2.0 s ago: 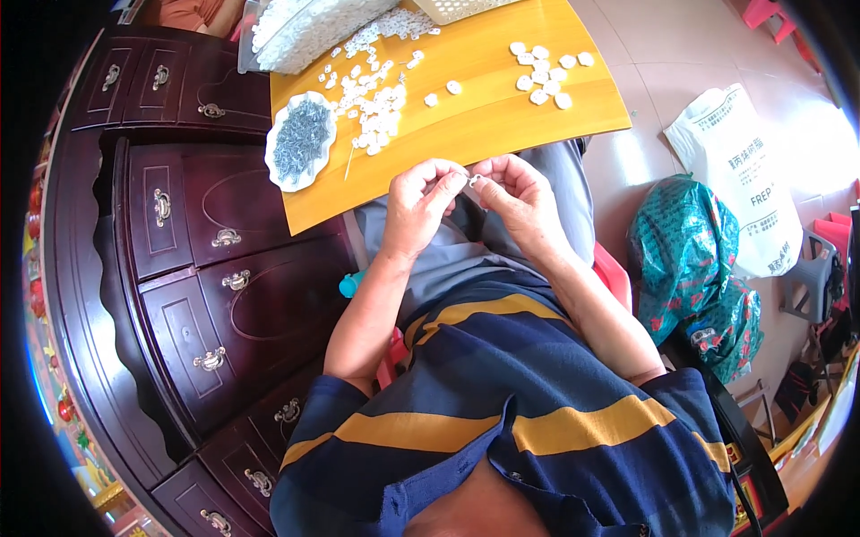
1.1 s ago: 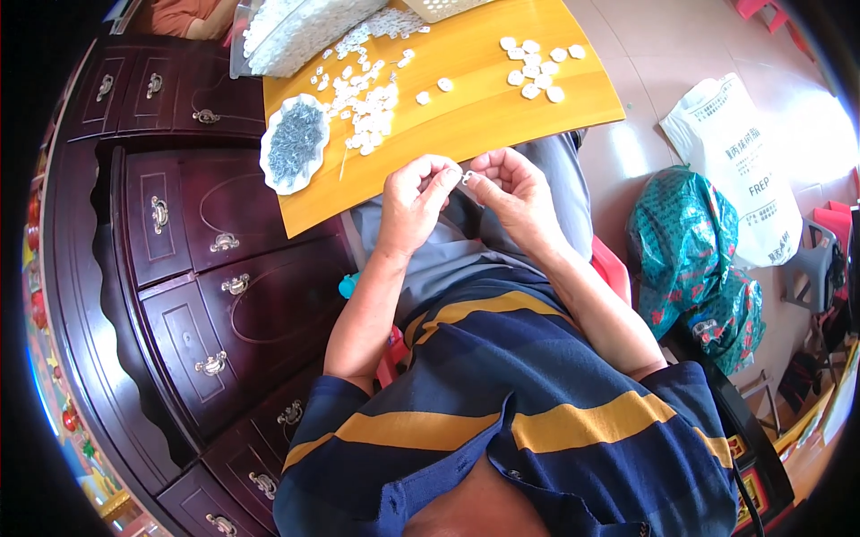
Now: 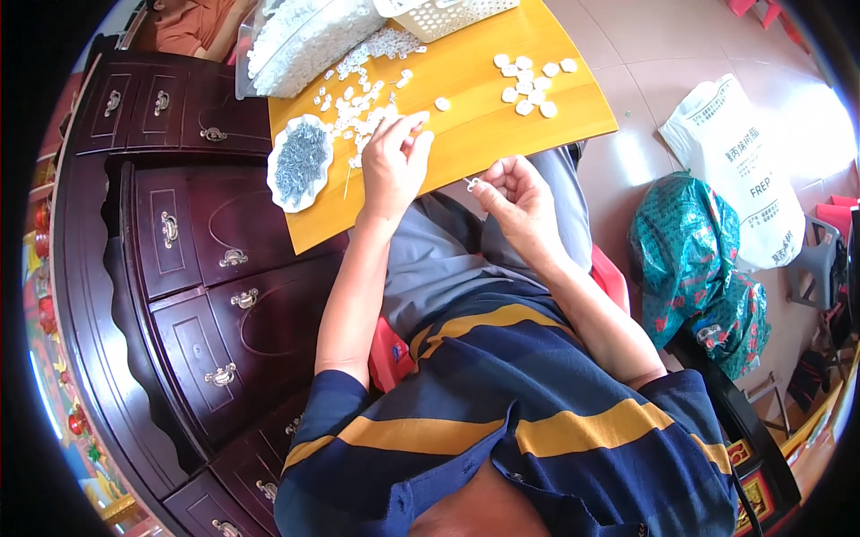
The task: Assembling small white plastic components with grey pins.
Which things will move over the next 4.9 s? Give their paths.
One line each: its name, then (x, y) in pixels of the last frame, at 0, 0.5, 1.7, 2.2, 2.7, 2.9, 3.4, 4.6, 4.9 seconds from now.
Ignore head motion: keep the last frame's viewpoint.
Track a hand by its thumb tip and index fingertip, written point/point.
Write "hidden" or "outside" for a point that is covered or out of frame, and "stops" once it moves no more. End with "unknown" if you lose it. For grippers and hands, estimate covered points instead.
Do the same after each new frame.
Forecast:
white oval plastic cap: (442, 103) (447, 103) hidden (454, 181) (462, 189) (464, 190) (465, 190) (470, 189) (480, 185)
left hand: (427, 135)/(425, 118) (445, 104)/(442, 98) (442, 172)/(446, 164) (453, 191)/(456, 170) (459, 196)/(466, 175) (459, 199)/(466, 180) (473, 208)/(476, 182) (477, 193)/(478, 178) (483, 190)/(475, 164)
right hand: (476, 186)/(487, 179) (475, 185)/(487, 178) (478, 185)/(489, 177) (472, 192)/(481, 181) (472, 193)/(480, 183) (472, 193)/(478, 184) (472, 189)/(469, 191) (483, 182)/(476, 191) (493, 176)/(484, 186)

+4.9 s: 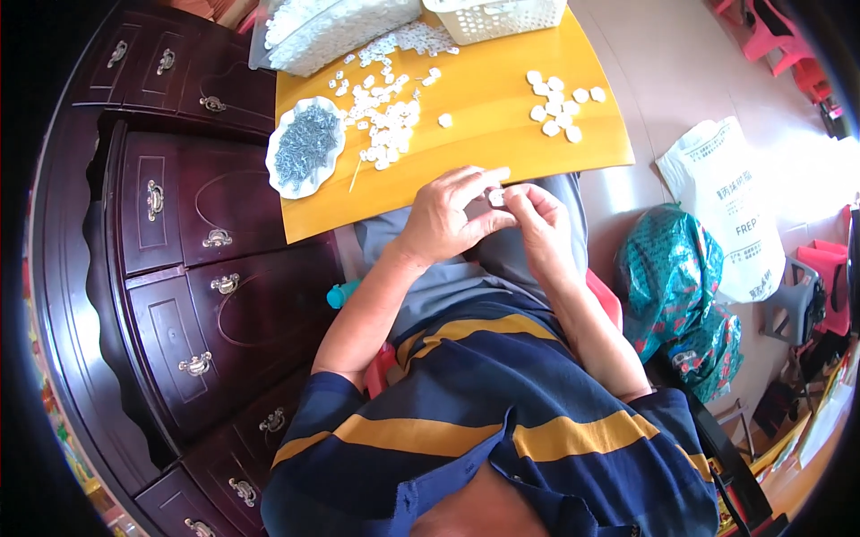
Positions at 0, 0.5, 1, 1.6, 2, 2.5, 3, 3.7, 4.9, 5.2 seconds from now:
white oval plastic cap: (496, 197) (587, 132) (578, 132) stops
white oval plastic cap: hidden hidden hidden hidden hidden hidden hidden hidden (425, 160) (399, 166)
left hand: (501, 203)/(496, 176) (436, 119)/(417, 88) (449, 152)/(433, 115) (451, 177)/(428, 139) (447, 204)/(425, 166) (427, 211)/(406, 173) (406, 213)/(384, 179) (395, 191)/(393, 187) (404, 207)/(398, 202) (409, 202)/(404, 196)
right hand: (511, 191)/(500, 198) (593, 129)/(586, 136) (590, 116)/(595, 119) (575, 113)/(577, 114) (473, 164)/(474, 162) (406, 148)/(400, 133) (431, 155)/(431, 148) (439, 159)/(437, 152) (445, 160)/(459, 154) (444, 162)/(456, 155)

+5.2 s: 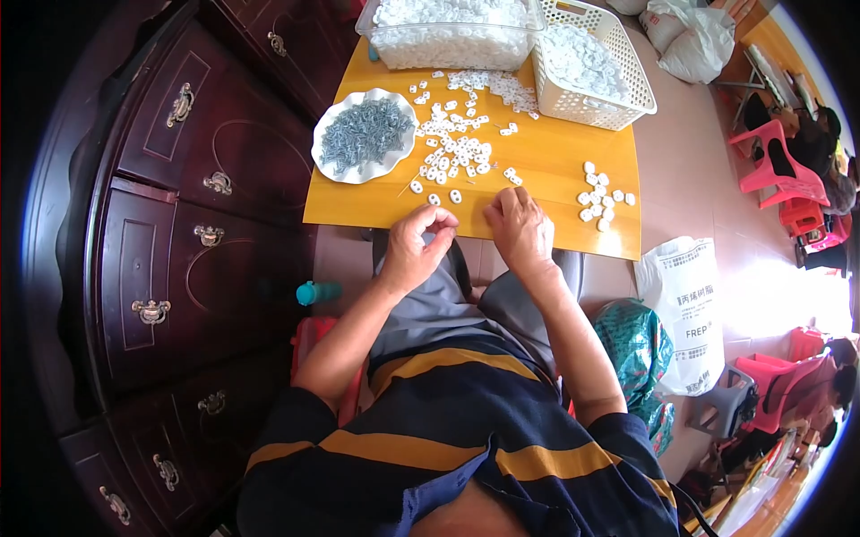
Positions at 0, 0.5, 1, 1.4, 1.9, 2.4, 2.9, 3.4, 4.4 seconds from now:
white oval plastic cap: (456, 196) (456, 196) (456, 196) (456, 196) (456, 196) (456, 196) (456, 202) (489, 237) (500, 248)
left hand: (450, 231)/(450, 225) (468, 245)/(474, 242) (490, 253)/(497, 240) (486, 253)/(495, 238) (488, 258)/(499, 241) (468, 236)/(478, 213) (454, 204)/(454, 193) (486, 239)/(488, 226) (491, 253)/(499, 240)
right hand: (489, 208)/(502, 206) (508, 251)/(507, 247) (505, 259)/(508, 253) (501, 260)/(507, 255) (499, 261)/(505, 259) (505, 258)/(514, 258) stops

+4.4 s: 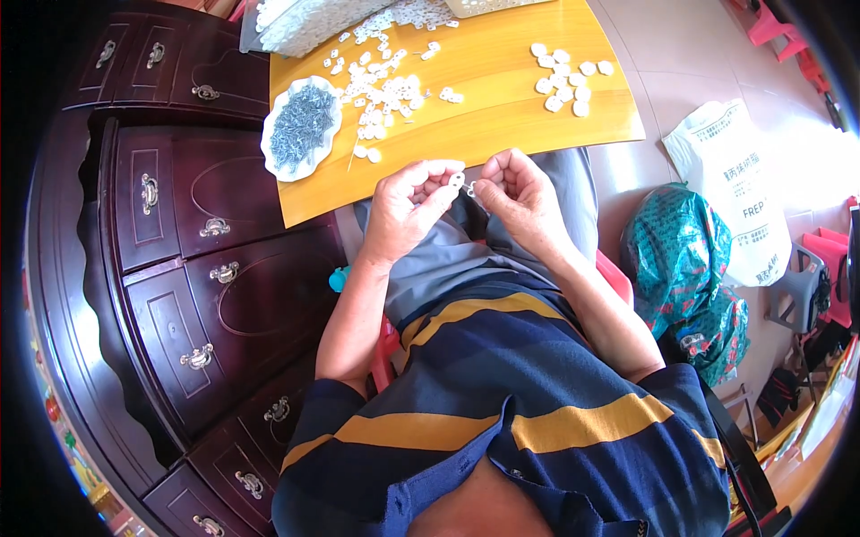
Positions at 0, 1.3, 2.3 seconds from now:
left hand: (454, 187)/(458, 170) (483, 192)/(476, 166) (486, 197)/(483, 171)

